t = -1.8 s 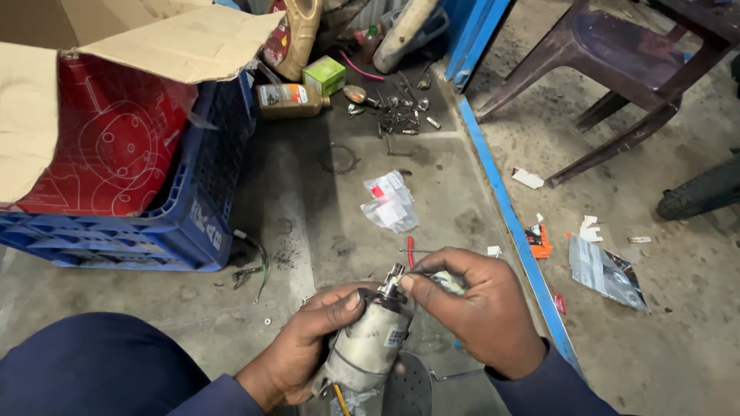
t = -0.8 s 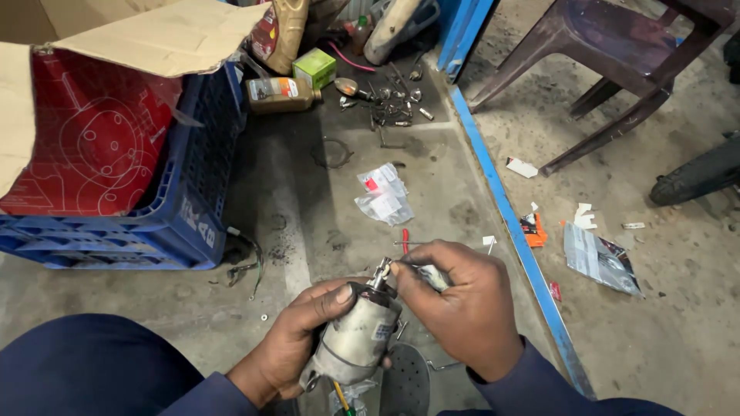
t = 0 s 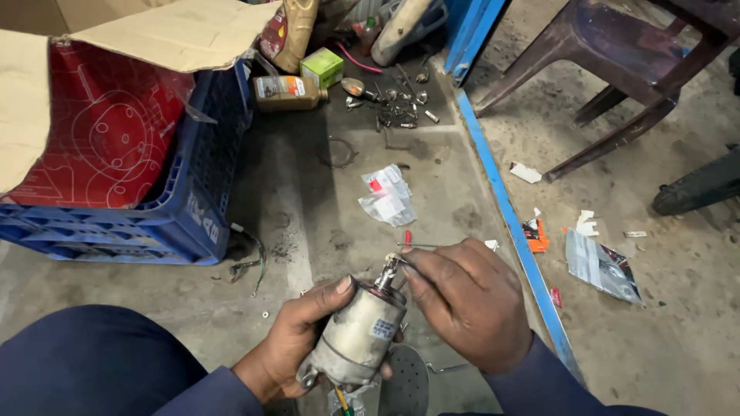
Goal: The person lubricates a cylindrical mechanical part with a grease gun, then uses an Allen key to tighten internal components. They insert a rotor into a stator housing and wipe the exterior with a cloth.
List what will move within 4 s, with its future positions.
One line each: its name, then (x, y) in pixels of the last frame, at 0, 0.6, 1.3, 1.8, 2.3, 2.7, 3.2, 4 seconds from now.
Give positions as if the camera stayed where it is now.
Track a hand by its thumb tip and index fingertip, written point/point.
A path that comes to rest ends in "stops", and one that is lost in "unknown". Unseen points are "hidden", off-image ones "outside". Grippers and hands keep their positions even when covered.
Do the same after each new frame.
cylindrical silver starter motor with shaft: (361, 334) (358, 334) (356, 328) (356, 329) (355, 337) (351, 341) (348, 346) (330, 317)
small plastic grease sachet: (405, 262) (422, 275) (431, 271) (436, 274) (437, 282) (430, 285) (424, 286) (408, 251)
left hand: (344, 275)/(391, 299) (340, 272)/(390, 297) (336, 272)/(390, 295) (333, 273)/(391, 296) (331, 278)/(390, 292) (326, 279)/(386, 299) (328, 285)/(385, 305) (308, 270)/(360, 286)
right hand: (408, 275)/(414, 255) (423, 294)/(401, 270) (430, 279)/(418, 265) (426, 279)/(418, 270) (403, 287)/(397, 277) (389, 286)/(386, 280) (382, 288)/(385, 284) (409, 256)/(403, 254)

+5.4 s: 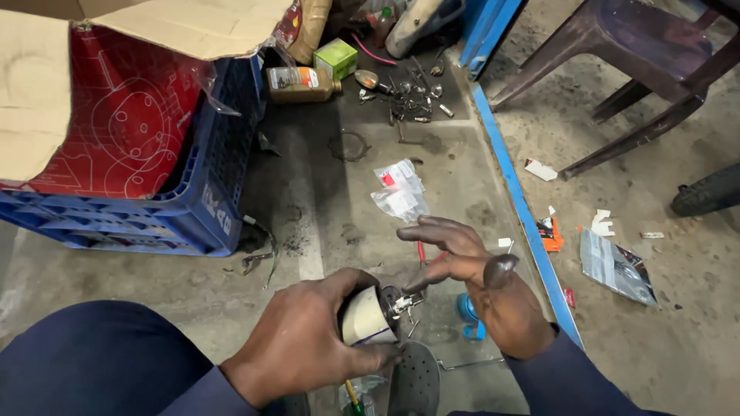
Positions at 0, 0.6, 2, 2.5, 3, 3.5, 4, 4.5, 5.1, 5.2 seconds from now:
cylindrical silver starter motor with shaft: (365, 320) (362, 311) (358, 306) (371, 318) (365, 341) (365, 345) (369, 350) (380, 362) (366, 344) (363, 343)
left hand: (388, 357)/(375, 286) (388, 348)/(372, 287) (392, 338)/(377, 281) (390, 355)/(374, 253) (381, 320)/(397, 295) (354, 295)/(399, 306) (354, 297)/(405, 314) (373, 318)/(409, 314) (339, 284)/(412, 324) (336, 281)/(410, 324)
right hand: (504, 262)/(412, 295) (439, 320)/(390, 297) (422, 331)/(399, 266) (460, 280)/(412, 285) (475, 308)/(425, 256) (449, 383)/(417, 275) (449, 397)/(414, 279) (471, 396)/(421, 297) (449, 378)/(419, 268) (452, 374)/(425, 261)

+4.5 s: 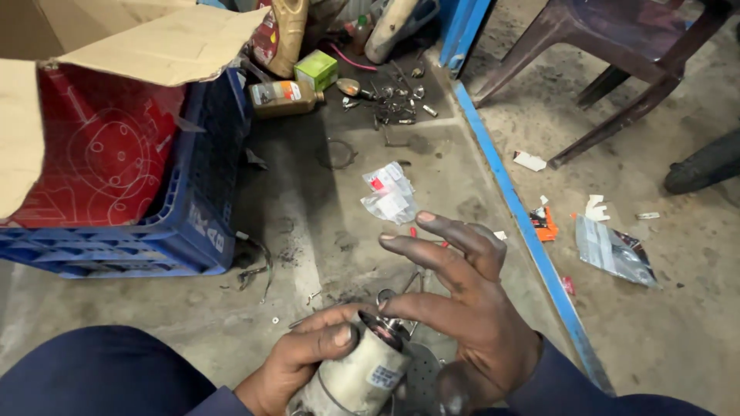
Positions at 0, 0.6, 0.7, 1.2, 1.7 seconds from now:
cylindrical silver starter motor with shaft: (362, 372) (346, 356) (343, 354) (349, 356) (360, 332)
left hand: (349, 328)/(389, 321) (316, 299)/(391, 331) (312, 296)/(389, 331) (322, 305)/(390, 328) (389, 373)/(364, 292)
right hand: (429, 397)/(390, 304) (418, 382)/(387, 275) (421, 377)/(391, 268) (416, 370)/(387, 271) (513, 232)/(402, 297)

